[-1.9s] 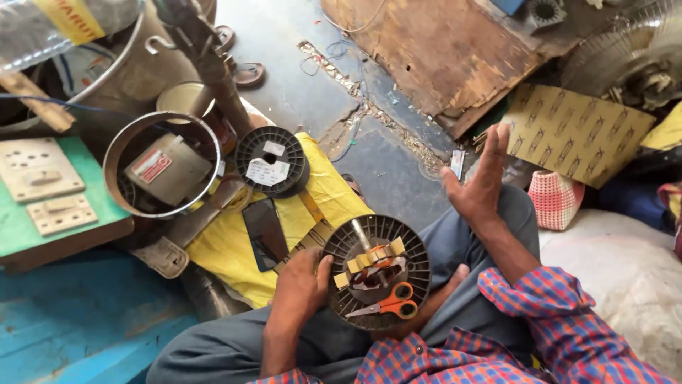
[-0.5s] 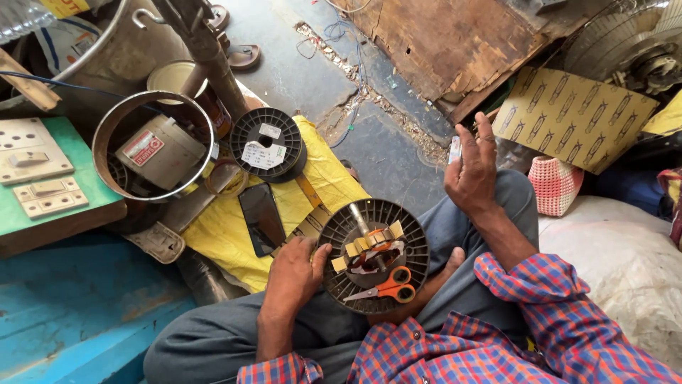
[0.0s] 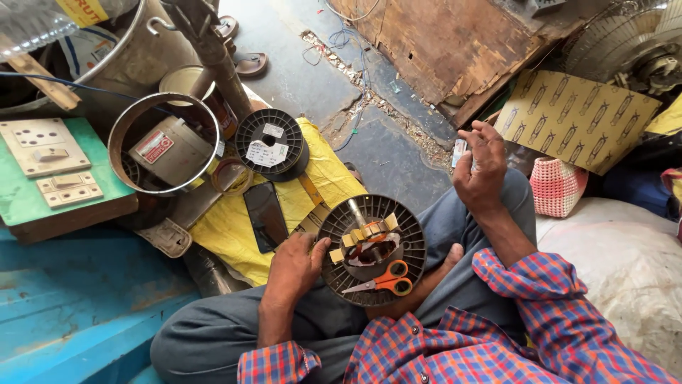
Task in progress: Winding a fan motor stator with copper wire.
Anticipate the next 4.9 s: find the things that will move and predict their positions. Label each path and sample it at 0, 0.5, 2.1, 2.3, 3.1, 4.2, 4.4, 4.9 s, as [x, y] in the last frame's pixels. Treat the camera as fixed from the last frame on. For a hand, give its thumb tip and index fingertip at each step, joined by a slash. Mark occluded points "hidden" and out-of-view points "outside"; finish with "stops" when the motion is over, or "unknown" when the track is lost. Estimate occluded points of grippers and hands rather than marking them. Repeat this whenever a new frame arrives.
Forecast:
fan motor stator with steel shaft: [365, 236] [372, 244] [371, 249] [367, 233] [372, 237] [363, 248] [368, 236] [365, 236]
left hand: [327, 241]/[318, 241] [360, 256]/[356, 245] [359, 259]/[357, 248] [369, 208]/[363, 207] [353, 231]/[356, 224] [358, 220]/[345, 213] [363, 247]/[362, 238] [350, 220]/[344, 215]
right hand: [469, 155]/[462, 134] [392, 230]/[380, 218] unknown

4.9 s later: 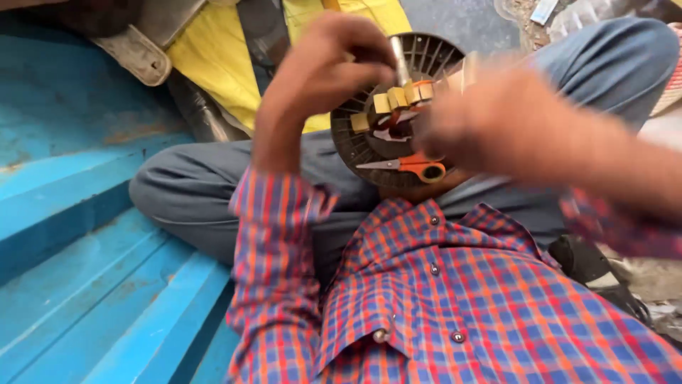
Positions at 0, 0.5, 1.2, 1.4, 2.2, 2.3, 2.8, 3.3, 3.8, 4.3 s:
fan motor stator with steel shaft: [407, 96] [412, 90] [426, 108] [424, 118] [398, 103] [407, 94] [414, 102] [407, 97] [406, 93] [403, 121]
left hand: [393, 66]/[385, 58] [411, 52]/[397, 48] [426, 131]/[423, 125] [431, 75]/[414, 75] [306, 96]/[298, 79] [283, 78]/[273, 59] [339, 119]/[340, 99] [339, 124]/[331, 100] [328, 111]/[329, 103] [411, 68]/[390, 74]
right hand: [445, 141]/[443, 130] [416, 75]/[422, 54] [434, 62]/[436, 51] unknown

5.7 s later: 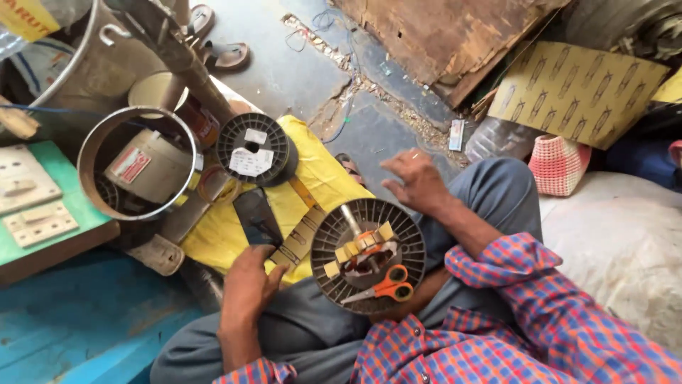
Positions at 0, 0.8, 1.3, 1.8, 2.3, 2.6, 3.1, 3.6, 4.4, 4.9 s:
right hand: [380, 185]/[380, 165] [376, 198]/[371, 187] [373, 197]/[370, 186] [370, 198]/[369, 187] [373, 198]/[370, 188] [372, 198]/[369, 188] [370, 201]/[370, 189] [369, 193]/[364, 165] [388, 170]/[411, 131] [382, 184]/[385, 155]

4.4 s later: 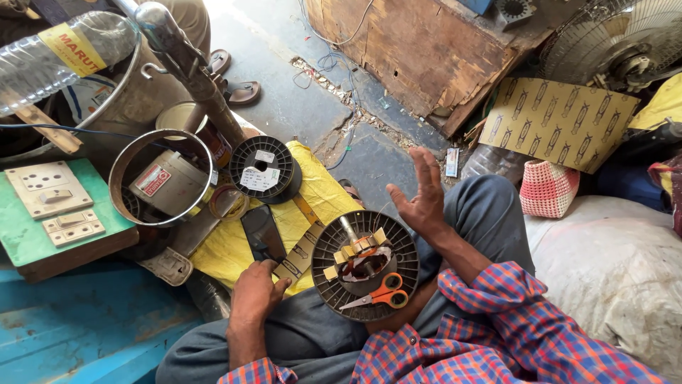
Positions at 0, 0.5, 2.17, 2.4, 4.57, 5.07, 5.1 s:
fan motor stator with steel shaft: [358, 249] [358, 249] [362, 262] [368, 261] [351, 257] [363, 249] [361, 247]
left hand: [290, 280]/[276, 265] [291, 278]/[277, 263] [363, 280]/[361, 264] [369, 290]/[368, 282] [335, 234]/[331, 232] [360, 279]/[360, 272] [359, 279]/[359, 270]
right hand: [389, 188]/[411, 150] [383, 201]/[386, 173] [398, 264]/[393, 258] unknown

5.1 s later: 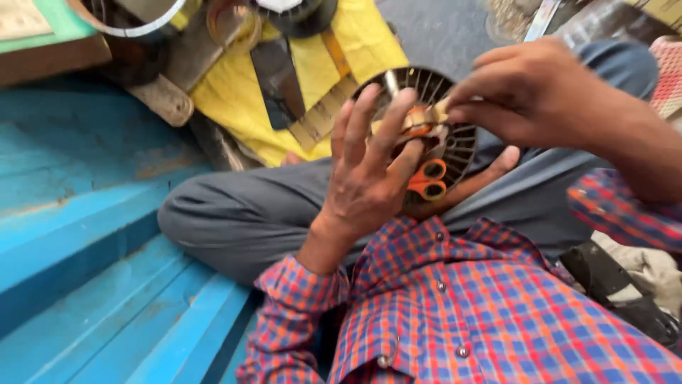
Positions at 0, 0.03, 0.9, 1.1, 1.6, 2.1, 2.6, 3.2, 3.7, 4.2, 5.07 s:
fan motor stator with steel shaft: [418, 119] [416, 117] [429, 94] [429, 98] [412, 100] [391, 95] stops
left hand: [414, 155]/[415, 146] [412, 154]/[416, 143] [456, 116]/[459, 98] [448, 112]/[446, 100] [408, 112]/[402, 107] [376, 127]/[370, 100] [360, 135]/[338, 109] stops
right hand: [461, 122]/[457, 111] [457, 114]/[451, 105] [414, 70]/[415, 61] [415, 70]/[414, 61] [409, 65]/[411, 57] [411, 63]/[411, 55] [415, 67]/[414, 63] stops

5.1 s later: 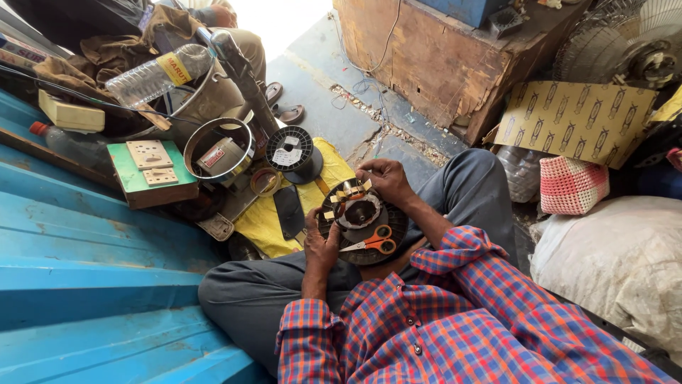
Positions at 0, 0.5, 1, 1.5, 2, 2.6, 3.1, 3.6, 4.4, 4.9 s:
fan motor stator with steel shaft: [350, 194] [349, 195] [356, 210] [345, 198] [351, 207] [335, 195] [344, 194] [348, 209] [344, 203] [354, 198]
left hand: [337, 222]/[320, 208] [332, 225]/[313, 211] [350, 191]/[348, 192] [350, 214]/[349, 210] [348, 184]/[337, 189] [343, 200]/[341, 196] [332, 196]/[332, 194] [341, 181]/[331, 184] [336, 201]/[336, 196] [340, 171]/[337, 169]
right hand: [358, 173]/[357, 172] [358, 172]/[359, 177] [346, 178]/[357, 173] [380, 206]/[374, 196] [342, 175]/[340, 168] [358, 183]/[359, 178] [382, 224]/[377, 219] unknown

